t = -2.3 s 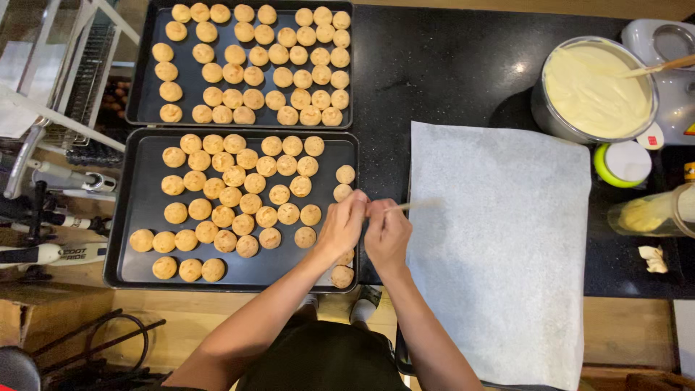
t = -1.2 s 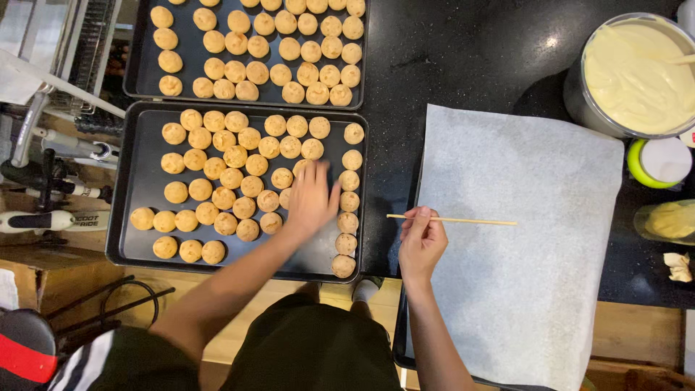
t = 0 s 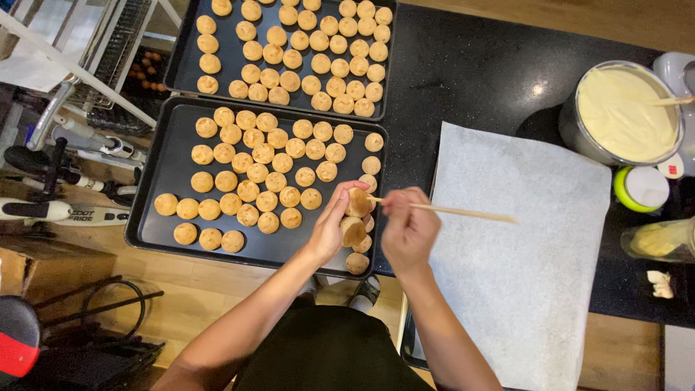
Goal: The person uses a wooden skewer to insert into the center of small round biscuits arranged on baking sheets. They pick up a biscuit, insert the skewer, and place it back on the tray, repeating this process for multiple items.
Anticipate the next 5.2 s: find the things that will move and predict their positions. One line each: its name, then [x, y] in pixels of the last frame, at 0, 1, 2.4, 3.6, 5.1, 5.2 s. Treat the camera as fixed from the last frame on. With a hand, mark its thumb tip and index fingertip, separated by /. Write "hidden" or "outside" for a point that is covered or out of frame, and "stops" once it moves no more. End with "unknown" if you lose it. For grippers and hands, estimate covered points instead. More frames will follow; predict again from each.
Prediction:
wooden skewer: [443, 210] [444, 187] [426, 220] [433, 211] [423, 187] [423, 204]
round golden biscuit: [358, 202] [378, 205] [335, 206] [341, 237] stops
round golden biscuit: [352, 230] [370, 232] hidden [334, 258] stops
round golden biscuit: [305, 177] [305, 177] [305, 177] [309, 174] [362, 215] [360, 210]
round golden biscuit: [311, 199] [311, 199] [311, 199] hidden [355, 243] [355, 240]
left hand: [345, 188]/[367, 188] [370, 196]/[389, 194] [344, 197]/[339, 193] [327, 186]/[303, 162] [353, 198]/[369, 196] [349, 194]/[368, 194]
right hand: [399, 190]/[386, 202] [405, 187]/[392, 207] [401, 215]/[385, 225] [409, 208]/[394, 222] [384, 189]/[371, 206] [385, 195]/[372, 206]

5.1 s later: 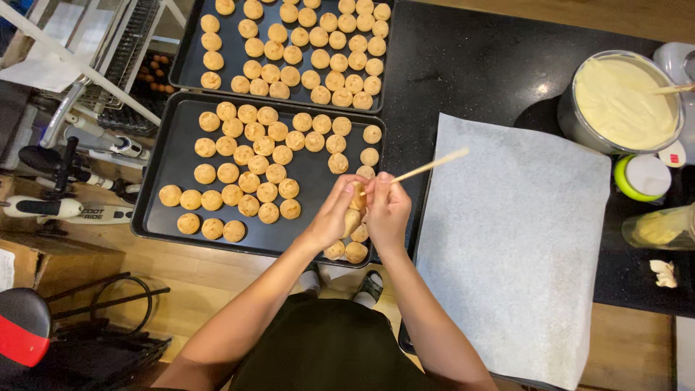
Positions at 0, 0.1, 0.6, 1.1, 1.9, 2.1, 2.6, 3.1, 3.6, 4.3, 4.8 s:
wooden skewer: [418, 171] [419, 187] [451, 208] [421, 194] [431, 206] [436, 209] [438, 194] [418, 164] [424, 166] [470, 183] [432, 195]
round golden biscuit: [357, 195] [356, 191] [345, 177] [357, 180] [353, 183] [351, 183] stops
round golden biscuit: [351, 222] [350, 219] [342, 203] [355, 208] [343, 209] stops
round golden biscuit: [338, 163] [338, 163] [338, 163] [338, 163] [338, 163] [341, 149] [346, 161] [355, 182] [341, 198] [338, 192] [348, 198]
round golden biscuit: [336, 143] [336, 143] [336, 143] [336, 143] [336, 143] [336, 143] [337, 135] [358, 156] [355, 166] [348, 162] [357, 168]
left hand: [350, 183]/[366, 182] [346, 180]/[366, 180] [329, 168]/[353, 165] [342, 169]/[362, 164] [366, 182]/[346, 173] [355, 158]/[329, 145] [346, 143]/[337, 125] [340, 147]/[360, 138] [345, 151]/[368, 145] [333, 149]/[355, 144] [339, 155]/[363, 151]
right hand: [380, 173]/[367, 191] [381, 180]/[369, 190] [411, 191]/[393, 201] [378, 196]/[371, 209] [403, 199]/[391, 211] [408, 201]/[396, 213] [411, 187]/[397, 198] [379, 146]/[372, 157] [375, 152]/[368, 162] [423, 166]/[404, 179] [386, 187]/[373, 200]

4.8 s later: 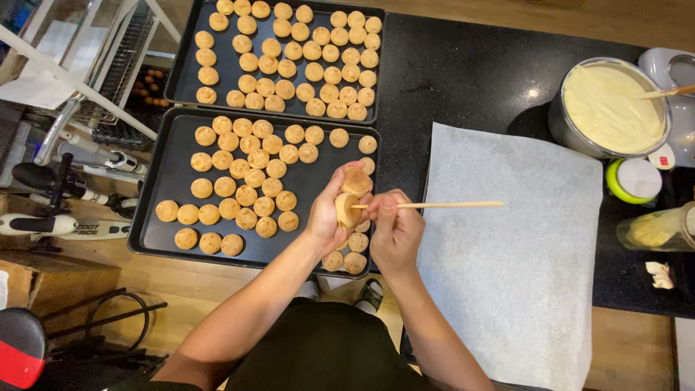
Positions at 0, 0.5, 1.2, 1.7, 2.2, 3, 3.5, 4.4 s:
wooden skewer: [428, 205] [419, 206] [423, 221] [435, 201] [434, 206] [368, 143] [386, 171] [422, 207]
round golden biscuit: [347, 210] [349, 211] [359, 213] [351, 195] [345, 183] stops
round golden biscuit: [355, 181] [358, 180] [363, 184] [343, 160] hidden hidden [337, 154] [337, 154]
round golden biscuit: [339, 138] [339, 138] [339, 138] [339, 138] [335, 132] [320, 149] [323, 162] [337, 132]
left hand: [338, 169]/[360, 165] [340, 169]/[364, 163] [348, 175]/[365, 172] [352, 157]/[343, 146] [351, 138]/[336, 125] [321, 125]/[338, 145] [325, 140]/[339, 159] [325, 143]/[316, 121]
right hand: [384, 199]/[372, 212] [370, 198]/[362, 211] [382, 204]/[370, 214] [415, 193]/[397, 203] [413, 199]/[396, 211] [328, 135]/[326, 146] [353, 161]/[343, 171] [406, 193]/[388, 202]

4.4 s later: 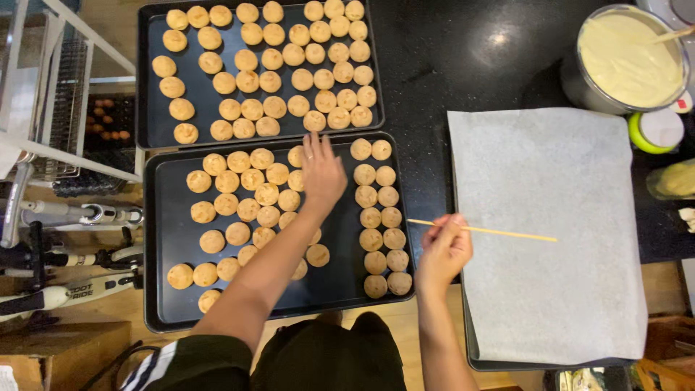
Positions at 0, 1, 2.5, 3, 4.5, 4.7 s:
wooden skewer: [481, 230] [430, 189] [464, 245] [444, 235] [431, 206] [422, 218]
round golden biscuit: [318, 152] [361, 198] [334, 196] [335, 197] [365, 238] [354, 241]
round golden biscuit: hidden [360, 234] [340, 219] [340, 219] [345, 278] [345, 278]
left hand: [338, 158]/[324, 135] [345, 194]/[372, 180] [313, 190]/[340, 179] [315, 190]/[340, 177] [343, 239]/[342, 223] [343, 213]/[358, 224]
right hand: [459, 216]/[438, 227] [381, 193]/[378, 204] [396, 227]/[381, 237] [380, 222]/[372, 235] [399, 209]/[384, 227] [385, 218]/[372, 232]

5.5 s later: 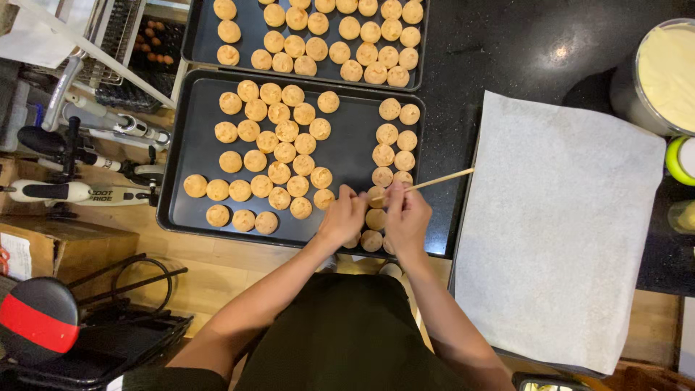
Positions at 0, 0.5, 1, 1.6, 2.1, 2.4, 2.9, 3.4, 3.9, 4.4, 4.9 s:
wooden skewer: [424, 185] [431, 181] [442, 174] [453, 167] [479, 168] [523, 210] [484, 163] [484, 177] [442, 204] [455, 196] [476, 190]
round golden biscuit: [357, 209] [356, 223] stops
round golden biscuit: [321, 177] [320, 175] [332, 171] [378, 167] [385, 172] [393, 176] [400, 183] [396, 177] [384, 162] [381, 160] [354, 184]
round golden biscuit: [324, 199] hidden hidden [370, 199] [375, 202] [383, 209] [389, 212] [384, 207] [374, 189] [378, 186] [401, 189]
left hand: [365, 193]/[355, 197] [343, 189]/[324, 163] [334, 167]/[335, 155] [359, 151]/[387, 148] [364, 152]/[382, 154] [372, 154]/[405, 143] [390, 167]/[412, 158] [387, 161]/[411, 161] [365, 148]/[392, 146] [364, 145]/[388, 146] [362, 181]/[349, 173]
right hand: [396, 182]/[388, 193] [403, 181]/[392, 195] [407, 173]/[396, 188] [403, 159]/[393, 175] [427, 160]/[410, 174] [451, 180]/[434, 186] [428, 164]/[415, 181] [435, 166]/[413, 179] [395, 184]/[388, 192] [417, 182]/[398, 193] [440, 179]/[421, 192]

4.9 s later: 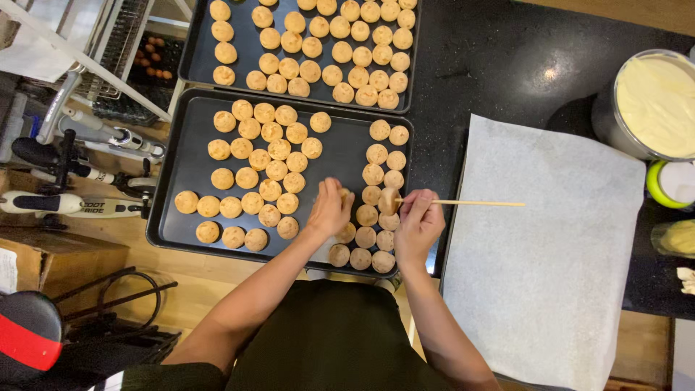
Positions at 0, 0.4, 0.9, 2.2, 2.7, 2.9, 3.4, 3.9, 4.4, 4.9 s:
wooden skewer: [459, 202] [443, 194] [436, 195] [443, 186] [454, 165] [448, 174] [410, 169] [444, 178] [458, 173] [457, 186]
round golden biscuit: [344, 197] hidden hidden [345, 214] [345, 214] [345, 214] [345, 214] hidden hidden hidden
round golden biscuit: [388, 201] [375, 205] [375, 207] [350, 191] [350, 191] hidden hidden hidden hidden hidden
round golden biscuit: [312, 148] [312, 148] [312, 148] [312, 148] [333, 144] [330, 149] [339, 163] [376, 181] [386, 188] [386, 193]
round golden biscuit: [296, 162] [296, 162] [296, 162] hidden [336, 172] [333, 184] [343, 194] [363, 209] [371, 211] [373, 216]
left hand: [353, 193]/[339, 186] [368, 187]/[375, 185] [370, 183]/[382, 201] [332, 159]/[321, 141] [324, 135]/[342, 134] [323, 134]/[350, 136] [333, 147]/[362, 150] [359, 155]/[385, 157] [370, 161]/[393, 164] [372, 164]/[393, 168]
right hand: [424, 192]/[407, 205] [407, 188]/[393, 202] [411, 187]/[392, 203] [418, 183]/[401, 197] [407, 163]/[394, 176] [390, 147]/[377, 157] [360, 154]/[357, 164] [393, 164]/[383, 178] [418, 165]/[399, 176] [409, 174]/[393, 188]

